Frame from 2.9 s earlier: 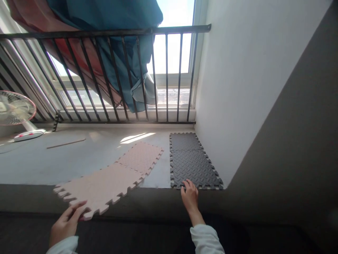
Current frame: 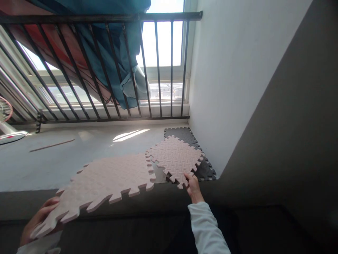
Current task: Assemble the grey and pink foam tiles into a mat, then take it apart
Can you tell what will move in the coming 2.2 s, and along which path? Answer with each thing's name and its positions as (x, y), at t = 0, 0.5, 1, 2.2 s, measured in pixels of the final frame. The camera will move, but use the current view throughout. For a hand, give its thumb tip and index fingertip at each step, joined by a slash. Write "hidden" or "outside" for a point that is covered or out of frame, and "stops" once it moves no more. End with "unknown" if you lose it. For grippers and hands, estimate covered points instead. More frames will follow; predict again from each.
pink foam tile: hidden (77, 149) (155, 170) (157, 173)
pink foam tile: (175, 158) (157, 172) (159, 179) hidden
right hand: (183, 173)/(186, 173) (170, 181)/(171, 181) (179, 182)/(180, 184) (178, 185)/(177, 185)

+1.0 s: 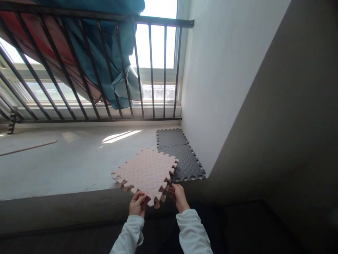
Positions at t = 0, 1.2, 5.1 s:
pink foam tile: (146, 171) (148, 175) (113, 172)
left hand: (147, 194)/(142, 195) (149, 204)/(147, 199) unknown

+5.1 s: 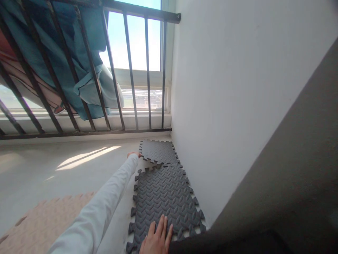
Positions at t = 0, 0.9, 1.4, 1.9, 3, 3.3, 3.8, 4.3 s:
grey foam tile: hidden (97, 148) (64, 205) outside outside outside outside outside

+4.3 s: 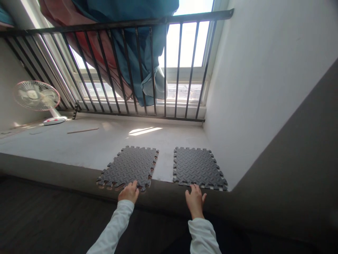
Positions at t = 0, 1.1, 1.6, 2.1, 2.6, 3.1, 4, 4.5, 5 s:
grey foam tile: (131, 166) (131, 166) (129, 164) (125, 160) (119, 159) (116, 166) (116, 166) (116, 166) hidden
grey foam tile: (198, 167) (198, 167) (198, 167) (198, 167) (198, 167) (198, 167) (195, 168) (142, 152) (120, 160)
left hand: (136, 188)/(137, 184) (135, 188)/(135, 181) (129, 186)/(129, 182) (123, 180)/(123, 178) (120, 176)/(119, 174) (137, 176)/(140, 173) (171, 183)/(175, 180) (119, 153)/(118, 155) (106, 173)/(107, 172)
right hand: (189, 191)/(189, 185) (190, 191)/(190, 186) (190, 192)/(190, 186) (190, 191)/(190, 185) (190, 191)/(190, 186) (191, 188)/(191, 182) (199, 192)/(199, 185) (199, 191)/(200, 185) (193, 189)/(194, 184)

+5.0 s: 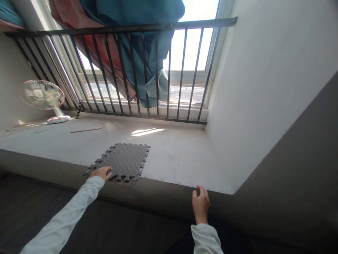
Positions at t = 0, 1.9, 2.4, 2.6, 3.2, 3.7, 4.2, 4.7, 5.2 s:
grey foam tile: (124, 160) (119, 162) (119, 162) (119, 162) (119, 162) (120, 161) (121, 161) (163, 165) (186, 176)

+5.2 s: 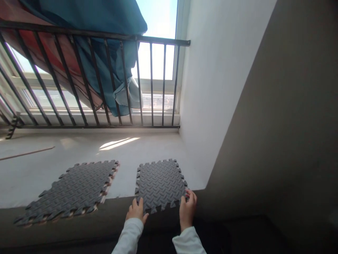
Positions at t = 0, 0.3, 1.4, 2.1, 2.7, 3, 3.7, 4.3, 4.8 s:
grey foam tile: (74, 189) (74, 189) (74, 189) (77, 187) (146, 171) (160, 175) (135, 175) (133, 175) (132, 175)
grey foam tile: (160, 183) (164, 179) (176, 171) stops
left hand: (144, 214)/(141, 198) (148, 203)/(147, 191) (123, 198)/(125, 187) (96, 202)/(107, 195) (164, 184)/(168, 181) (182, 192)/(183, 191) (160, 184)/(161, 184) (155, 187)/(158, 184) (154, 188)/(157, 185)

